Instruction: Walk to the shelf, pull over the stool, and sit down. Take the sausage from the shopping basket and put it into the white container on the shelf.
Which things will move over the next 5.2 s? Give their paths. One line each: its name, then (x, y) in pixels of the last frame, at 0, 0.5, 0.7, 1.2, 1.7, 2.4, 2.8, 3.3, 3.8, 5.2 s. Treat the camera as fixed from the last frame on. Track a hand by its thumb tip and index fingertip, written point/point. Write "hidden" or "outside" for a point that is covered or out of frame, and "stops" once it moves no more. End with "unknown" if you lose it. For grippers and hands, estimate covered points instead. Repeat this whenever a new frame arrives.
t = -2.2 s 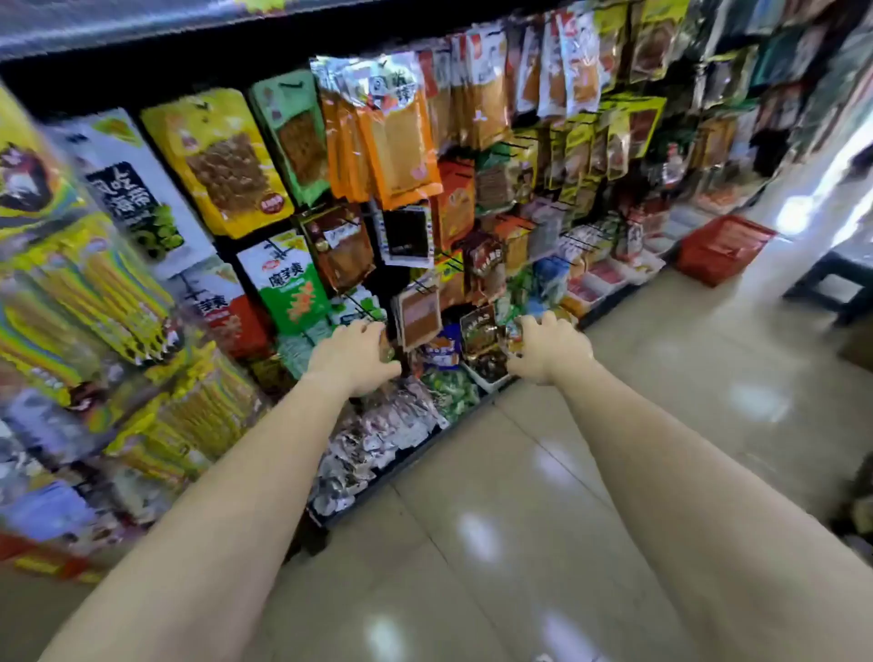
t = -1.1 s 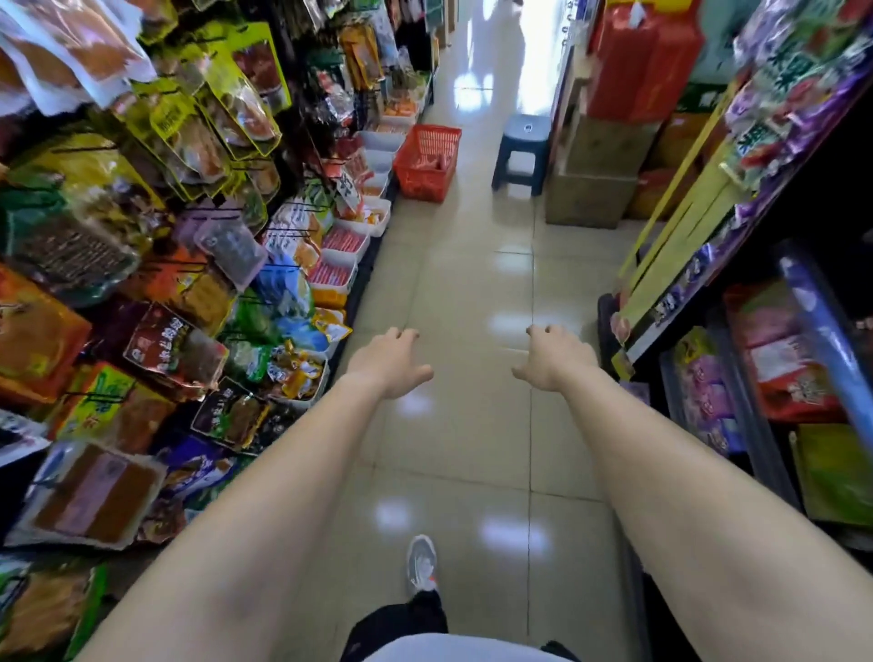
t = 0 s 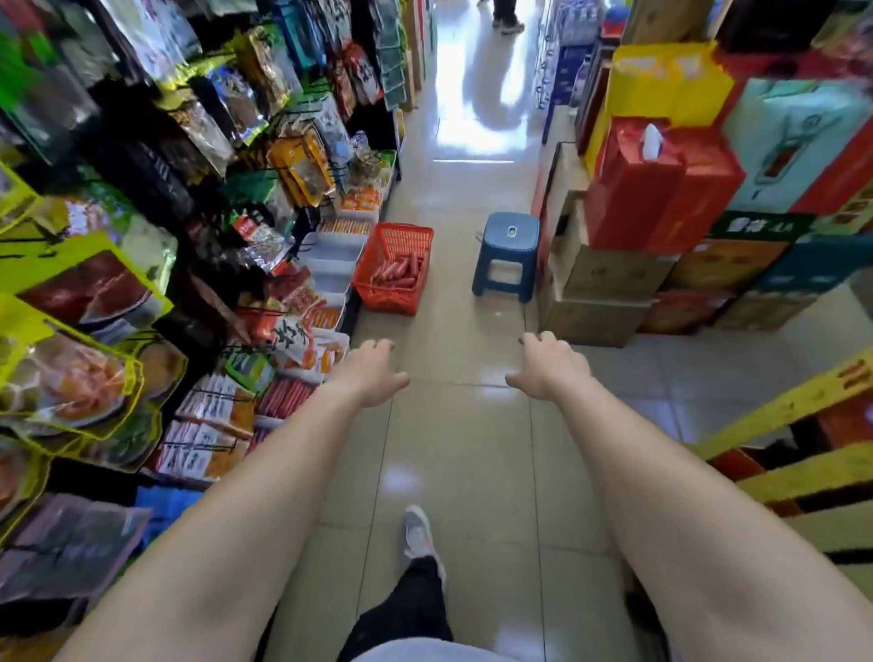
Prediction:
left hand: (405, 375)/(389, 344) (407, 219)/(397, 208) (411, 186)/(402, 180) (429, 115)/(421, 118) (429, 74)/(422, 75) (400, 38)/(390, 43) (381, 54)/(368, 65) (371, 100)/(354, 113) (380, 157)/(374, 170) (407, 268)/(394, 270)
right hand: (506, 376)/(526, 345) (473, 218)/(487, 202) (470, 189)/(484, 179) (487, 121)/(498, 116) (479, 76)/(488, 73) (428, 39)/(430, 39) (392, 47)/(388, 54) (374, 86)/(369, 92) (374, 137)/(365, 144) (419, 261)/(408, 264)

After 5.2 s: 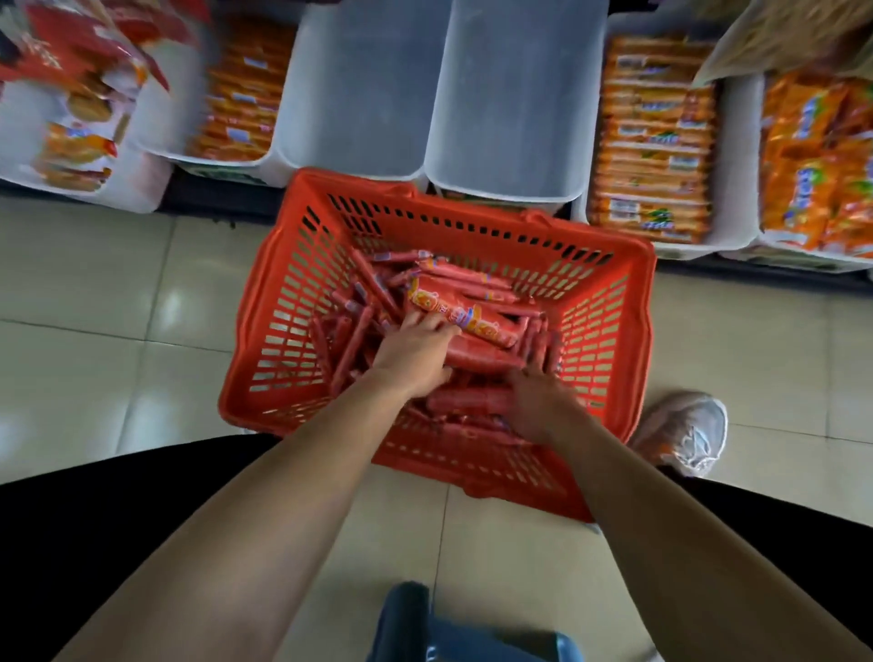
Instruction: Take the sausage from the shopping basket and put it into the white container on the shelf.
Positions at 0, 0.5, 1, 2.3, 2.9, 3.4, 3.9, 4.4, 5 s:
thick red sausage: (477, 355) (431, 355) (322, 253) (357, 120) stops
thick red sausage: (475, 400) (486, 394) (467, 260) (418, 120) stops
thick red sausage: hidden hidden (410, 351) (410, 351) (414, 345) (412, 329) (320, 248) (308, 91) (327, 117)
thick red sausage: (461, 311) (461, 311) (461, 311) (461, 311) (451, 313) (476, 330) (450, 266) (422, 139) (385, 124)
left hand: (451, 373)/(456, 327) (411, 380)/(402, 342) (293, 309)/(268, 278) (339, 269)/(339, 252) (420, 366)/(394, 342) (423, 360)/(394, 338) (312, 307)/(297, 268) (305, 116)/(284, 101) (297, 177)/(299, 165)
right hand: (499, 417)/(509, 376) (499, 432)/(517, 404) (456, 329)/(488, 287) (513, 281)/(510, 265) (459, 344)/(483, 312) (480, 356)/(502, 341) (448, 316)/(473, 280) (417, 172)/(440, 128) (404, 174)/(407, 148)

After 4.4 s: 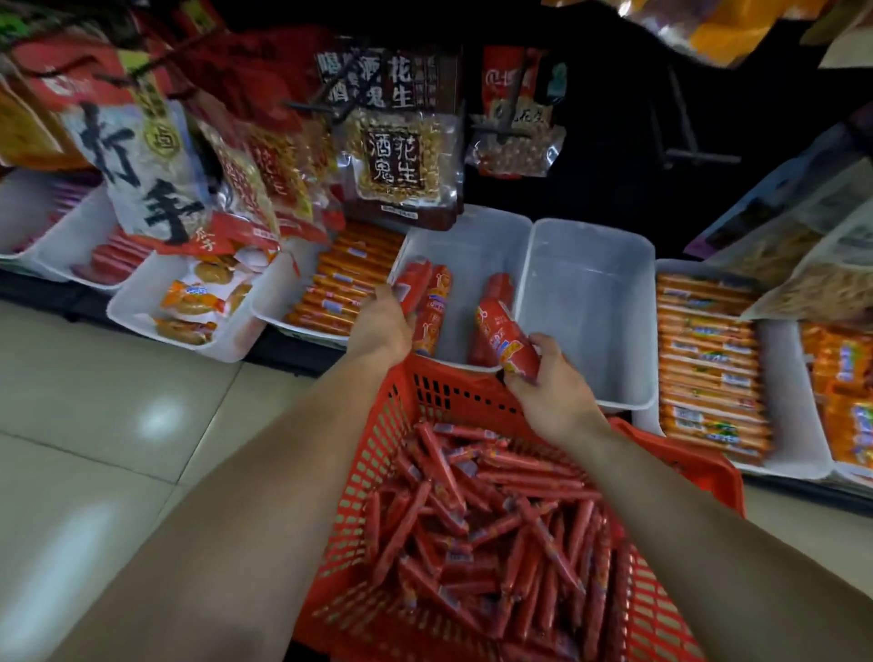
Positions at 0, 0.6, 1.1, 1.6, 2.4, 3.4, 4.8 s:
thick red sausage: (506, 338) (467, 314) stops
bunch of thin red sausages: hidden hidden hidden hidden (451, 489) (476, 452) (447, 310)
bunch of thin red sausages: hidden hidden hidden hidden (531, 521) (628, 535) (564, 374)
left hand: (411, 312)/(393, 296) (400, 365)/(400, 352) (443, 530)/(430, 513) (451, 518)/(453, 453) (455, 520)/(441, 470) (489, 479)/(461, 465) (467, 327)/(450, 319)
right hand: (509, 373)/(529, 336) (499, 375)/(499, 350) (589, 548)/(585, 523) (514, 533)/(534, 453) (515, 574)/(543, 538) (602, 588)/(639, 560) (573, 350)/(566, 342)

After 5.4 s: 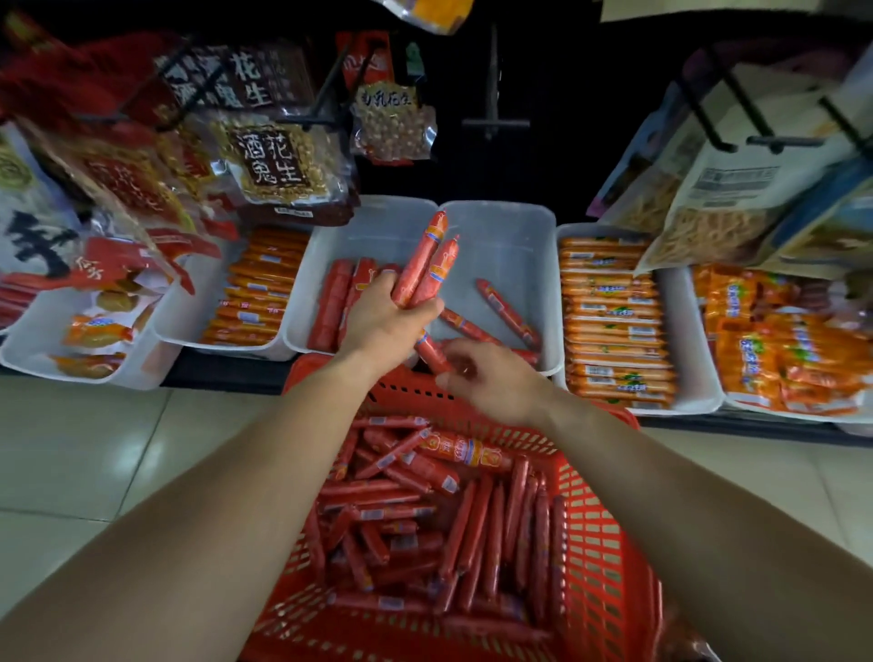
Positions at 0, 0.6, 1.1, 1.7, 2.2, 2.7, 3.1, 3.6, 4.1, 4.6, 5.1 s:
bunch of thin red sausages: (423, 276) (489, 314) (480, 295) stops
thick red sausage: (416, 461) (416, 461) (416, 461) (416, 461) (416, 461) (416, 461) (423, 475) (420, 478) (396, 489) (297, 399) (332, 285)
thick red sausage: (464, 449) (464, 449) (464, 449) (464, 449) (456, 453) (474, 474) (472, 473) (472, 474) (480, 487) (455, 430) (410, 322)
left hand: (440, 298)/(420, 296) (484, 322)/(481, 294) (455, 359)/(453, 340) (381, 532)/(371, 489) (399, 478)/(394, 434) (412, 473)/(419, 445) (415, 484)/(412, 447) (413, 487)/(401, 456) (392, 511)/(370, 478) (280, 452)/(269, 429) (326, 305)/(321, 297)
right hand: (437, 379)/(438, 372) (562, 327)/(557, 326) (577, 368)/(570, 362) (494, 527)/(499, 478) (472, 476)/(492, 452) (482, 503)/(506, 476) (484, 510)/(502, 474) (477, 509)/(501, 478) (479, 516)/(504, 510) (459, 498)/(487, 441) (413, 351)/(429, 322)

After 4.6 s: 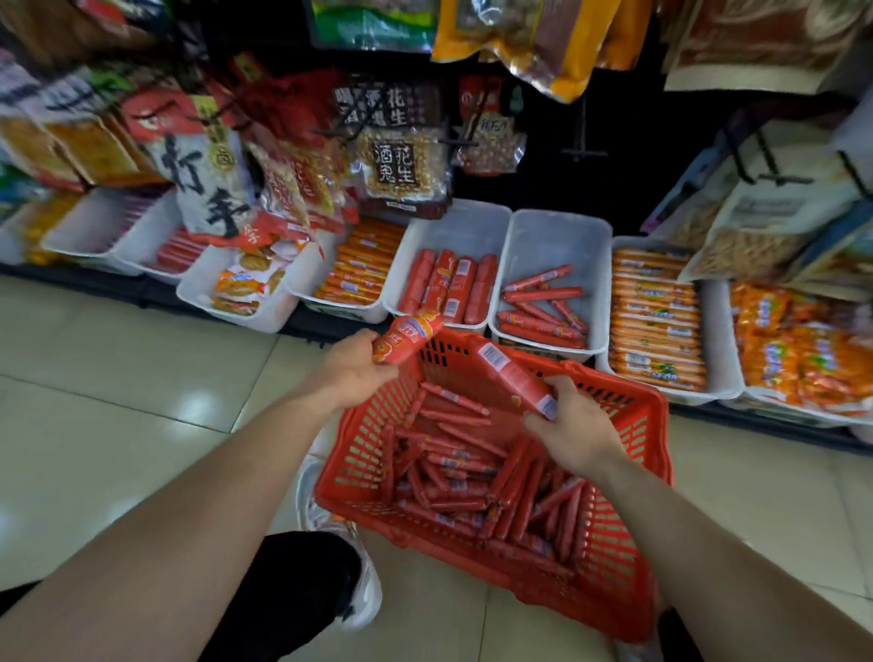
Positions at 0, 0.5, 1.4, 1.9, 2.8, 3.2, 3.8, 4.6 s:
thick red sausage: (406, 337) (424, 267) (422, 278) stops
thick red sausage: (517, 379) (486, 303) (446, 280) stops
thick red sausage: hidden hidden hidden hidden hidden (435, 486) (442, 486) (543, 448)
left hand: (396, 369)/(387, 354) (422, 279)/(417, 274) (418, 412)/(418, 400) (415, 463)/(419, 434) (413, 472)/(435, 454) (406, 466)/(432, 443) (419, 462)/(423, 451) (441, 485)/(439, 457)
right hand: (522, 417)/(544, 385) (489, 319)/(503, 299) (514, 430)/(513, 417) (479, 501)/(487, 452) (467, 476)/(473, 456) (455, 483)/(477, 463) (457, 494)/(474, 474) (550, 465)/(581, 458)

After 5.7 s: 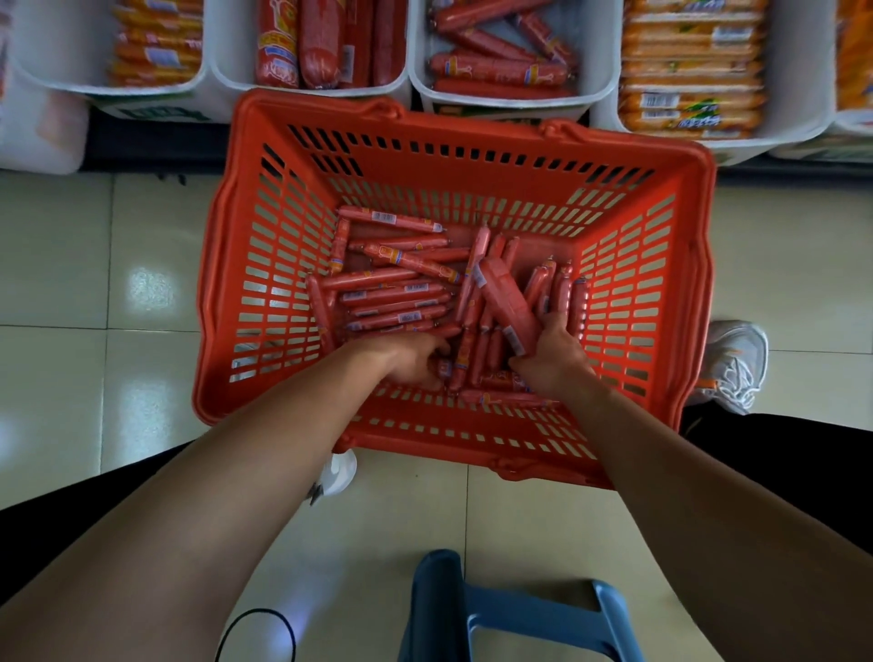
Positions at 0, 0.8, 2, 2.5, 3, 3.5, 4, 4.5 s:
thick red sausage: (450, 369) (445, 368) outside outside stops
thick red sausage: (507, 306) (505, 305) (463, 28) outside outside outside outside outside
left hand: (439, 387)/(444, 349) (452, 391)/(448, 360) outside (281, 69)/(284, 44) (316, 48)/(320, 13) (292, 27)/(294, 10) (346, 208)/(350, 193) (407, 311)/(405, 236)
right hand: (515, 360)/(544, 321) (501, 339)/(534, 321) (454, 85)/(502, 36) (358, 6)/outside (361, 12)/outside (334, 34)/outside (483, 186)/(489, 164) (491, 309)/(571, 265)

